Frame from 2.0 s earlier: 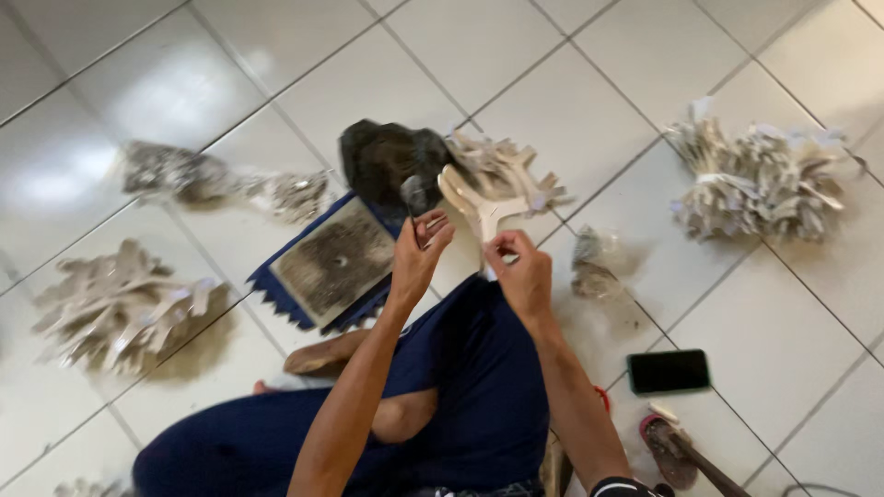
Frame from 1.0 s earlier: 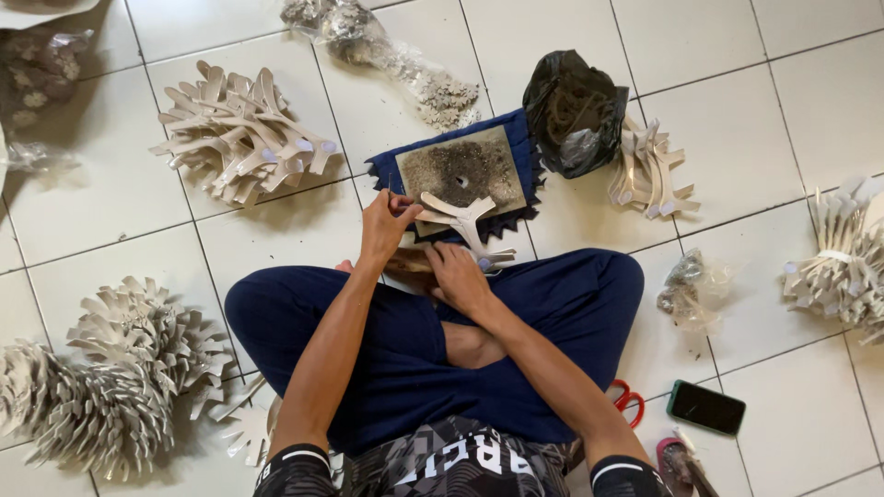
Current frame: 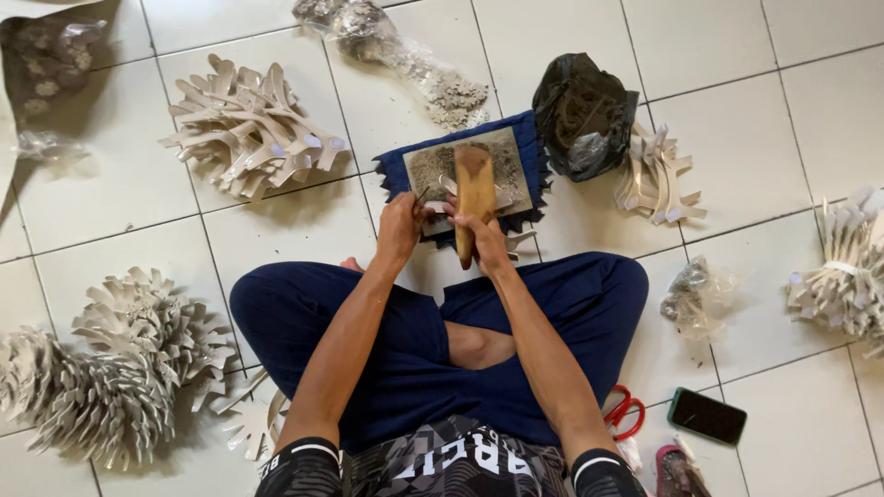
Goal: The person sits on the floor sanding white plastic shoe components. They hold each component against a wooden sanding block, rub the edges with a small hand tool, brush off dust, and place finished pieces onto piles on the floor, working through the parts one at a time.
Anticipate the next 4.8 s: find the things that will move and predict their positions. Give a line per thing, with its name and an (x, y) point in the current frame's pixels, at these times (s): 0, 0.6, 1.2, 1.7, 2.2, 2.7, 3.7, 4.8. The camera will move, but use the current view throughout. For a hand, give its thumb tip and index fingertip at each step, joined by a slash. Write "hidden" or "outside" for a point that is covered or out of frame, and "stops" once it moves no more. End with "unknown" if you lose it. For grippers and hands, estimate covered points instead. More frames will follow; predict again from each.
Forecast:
wooden shoe-last block: (474, 197) (462, 192) (463, 191) (461, 185) (464, 195) (420, 185) (458, 138) (459, 141)
thin metal hand tool: (417, 204) (395, 183) (396, 168) (404, 166) (403, 167) (381, 163) (389, 101) (398, 107)
white branched shoe strap piece: (445, 197) (433, 189) (433, 182) (431, 174) (428, 171) (447, 163) (417, 132) (420, 131)
left hand: (434, 202)/(419, 203) (404, 184)/(404, 174) (405, 175)/(411, 174) (406, 171)/(411, 167) (403, 172)/(410, 167) (391, 168)/(403, 157) (392, 110)/(397, 105) (400, 116)/(402, 108)
right hand: (456, 212)/(449, 188) (441, 204)/(432, 183) (445, 200)/(434, 182) (442, 190)/(431, 173) (437, 202)/(438, 200) (415, 211)/(437, 175) (426, 139)/(419, 127) (426, 138)/(425, 126)

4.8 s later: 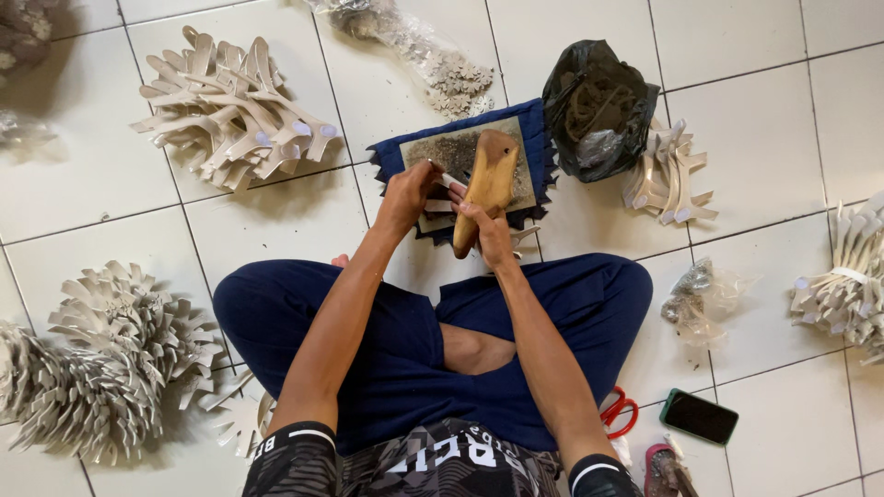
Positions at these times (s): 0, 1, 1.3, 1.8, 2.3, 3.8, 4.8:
wooden shoe-last block: (488, 184) (399, 266) stops
thin metal hand tool: (434, 166) (355, 145) (387, 150) (312, 145) (101, 134) (547, 214) (317, 199)
white branched shoe strap piece: (454, 188) (460, 202) (455, 202) (428, 171) (227, 83) (282, 114) (282, 114)
white branched shoe strap piece: hidden hidden hidden hidden hidden (684, 171) (440, 214)
left hand: (436, 175)/(439, 167) (372, 152)/(368, 163) (414, 167)/(392, 170) (335, 160)/(314, 176) (118, 127)/(127, 144) (549, 219)/(548, 218) (331, 206)/(338, 206)
right hand: (462, 201)/(458, 180) (416, 299)/(416, 253) (444, 237)/(469, 219) (411, 214)/(423, 201) (177, 111)/(199, 84) (667, 186)/(685, 184) (446, 237)/(458, 235)

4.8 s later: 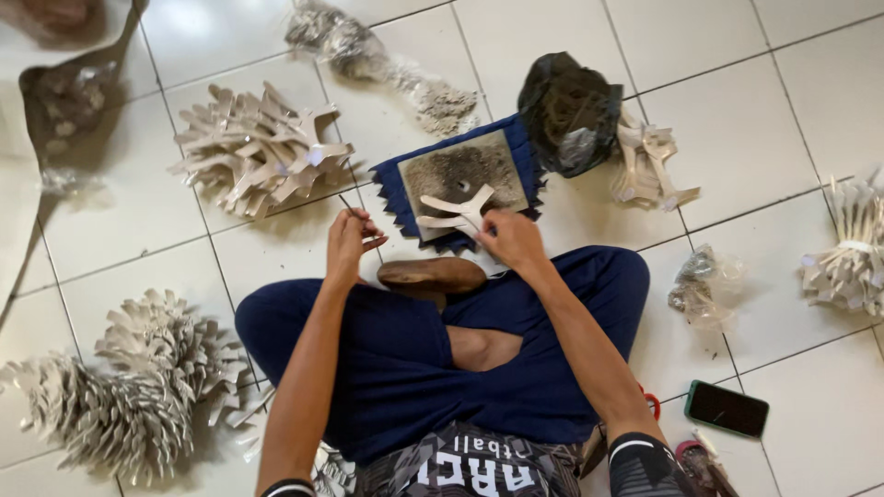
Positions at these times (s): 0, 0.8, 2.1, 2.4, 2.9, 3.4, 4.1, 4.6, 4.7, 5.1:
wooden shoe-last block: (431, 275) (431, 275) (430, 279) (480, 241) (564, 190) (479, 175) (465, 182) (472, 184) stops
thin metal hand tool: (345, 204) (378, 184) (403, 190) (405, 193) (409, 196) (385, 182) (404, 167) (410, 170) (410, 170) (417, 173)
white branched shoe strap piece: (467, 213) (457, 202) (466, 208) (452, 202) (460, 208) (436, 196) stops
left hand: (359, 211)/(366, 210) (390, 194)/(390, 188) (412, 194)/(414, 193) (411, 200)/(414, 196) (408, 205)/(419, 195) (396, 180)/(401, 182) (410, 172)/(416, 168) (415, 174)/(418, 172) (415, 174)/(419, 172) (415, 182)/(423, 173)
right hand: (474, 235)/(487, 232) (448, 218)/(428, 196) (446, 304)/(447, 261) (469, 275)/(489, 246) (483, 240)/(504, 213) (448, 199)/(443, 181) (440, 192)/(432, 176) (447, 192)/(438, 178) stops

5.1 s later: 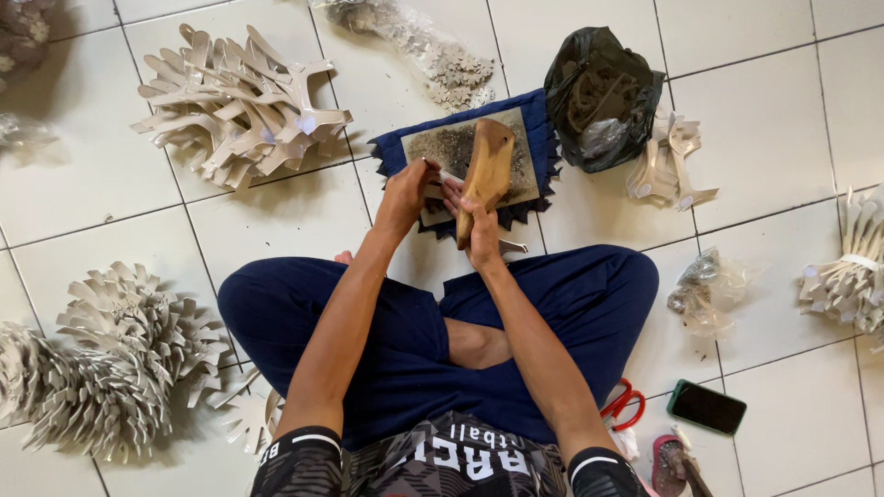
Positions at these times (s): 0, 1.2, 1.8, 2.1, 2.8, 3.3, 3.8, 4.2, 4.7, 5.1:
wooden shoe-last block: (486, 175) (411, 257) (401, 263) stops
thin metal hand tool: (428, 163) (352, 157) (360, 179) (343, 177) (167, 163) (152, 144) (324, 205) (545, 224) (579, 232) (504, 248)
white branched shoe strap piece: (450, 182) (461, 203) (451, 209) (443, 221) (351, 121) (278, 92) stops
white branched shoe strap piece: hidden hidden hidden hidden hidden hidden hidden (678, 169) (670, 147) (717, 174)
left hand: (425, 173)/(435, 164) (374, 160)/(369, 171) (398, 196)/(378, 195) (384, 198)/(357, 206) (186, 154)/(178, 152) (171, 130)/(181, 142) (342, 200)/(338, 215) (555, 223)/(538, 225) (587, 243)/(565, 243) (517, 256)/(493, 260)
right hand: (464, 193)/(453, 172) (422, 293)/(429, 242) (441, 253)/(454, 240) (419, 273)/(437, 258) (289, 172)/(306, 161) (228, 130)/(248, 116) (593, 210)/(604, 204) (684, 192)/(704, 179) (640, 175)/(660, 171) (684, 193)/(701, 198)

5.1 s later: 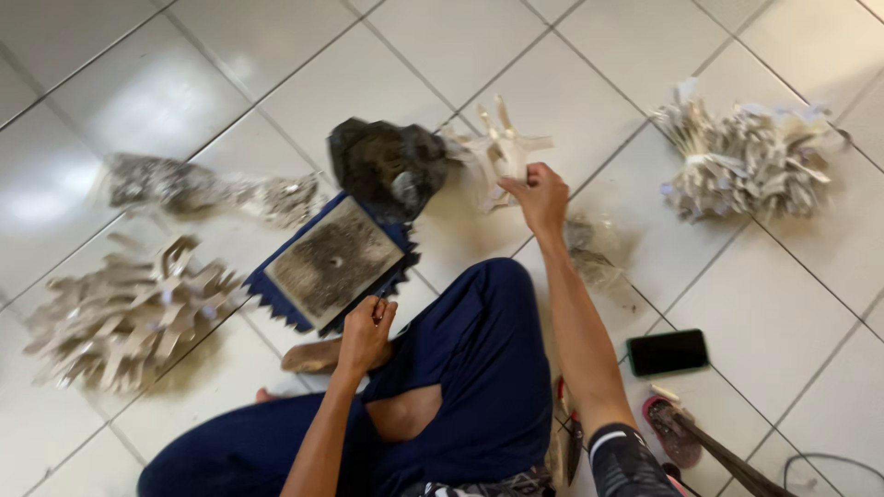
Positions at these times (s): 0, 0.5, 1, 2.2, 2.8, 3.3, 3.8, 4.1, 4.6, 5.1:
wooden shoe-last block: (318, 356) (318, 356) (320, 359) (335, 283) (343, 285) (342, 285) (346, 282) (348, 283) (349, 284) (355, 271)
thin metal hand tool: (381, 298) (238, 334) (241, 306) (240, 318) (242, 331) (254, 311) (257, 309) (260, 310) (267, 312) (279, 315)
white branched shoe strap piece: (511, 149) (331, 291) (317, 296) (296, 311) (298, 309) (299, 307) (301, 301) (302, 302) (303, 303) (317, 303)
left hand: (396, 299)/(377, 313) (260, 332)/(252, 347) (268, 302)/(254, 319) (247, 322)/(257, 315) (239, 328)/(262, 323) (263, 315)/(261, 309) (270, 307)/(275, 303) (272, 309)/(278, 303) (275, 312)/(280, 305) (278, 322)/(285, 310)
right hand: (496, 177)/(517, 173) (331, 331)/(356, 314) (322, 393)/(302, 348) (294, 323)/(287, 293) (305, 321)/(295, 291) (306, 319)/(299, 287) (310, 314)/(303, 288) (311, 314)/(306, 287) (310, 316)/(304, 288) (316, 324)/(329, 298)

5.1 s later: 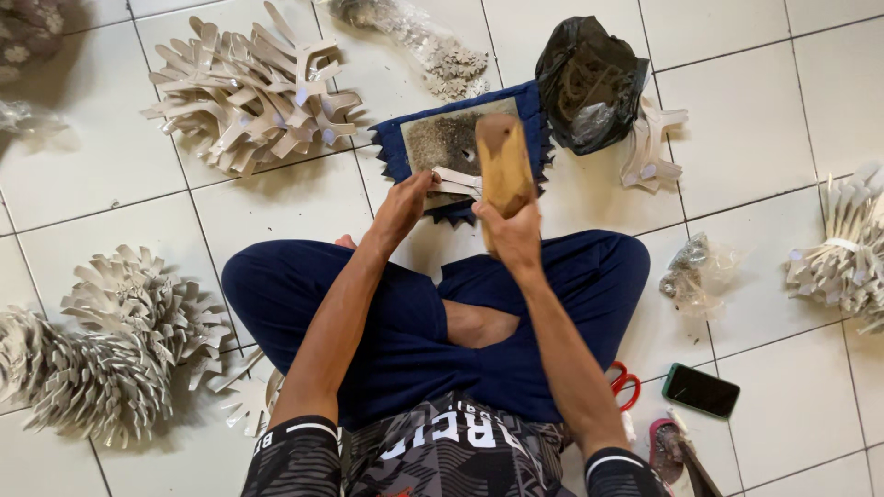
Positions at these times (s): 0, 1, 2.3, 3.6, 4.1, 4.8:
wooden shoe-last block: (504, 173) (486, 176) (484, 179) (435, 236) stops
thin metal hand tool: (432, 175) (406, 138) (429, 147) (367, 128) (390, 168) (178, 112)
white branched shoe strap piece: (464, 184) (442, 170) (451, 171) (473, 175) (466, 184) (230, 53)
left hand: (427, 181)/(441, 173) (418, 146)/(421, 141) (433, 150)/(437, 149) (380, 126)/(393, 128) (422, 171)/(403, 168) (196, 91)/(201, 108)
right hand: (476, 202)/(492, 185) (458, 181)/(453, 158) (458, 181)/(455, 159) (436, 256)/(451, 214) (466, 220)/(484, 203) (219, 78)/(240, 62)

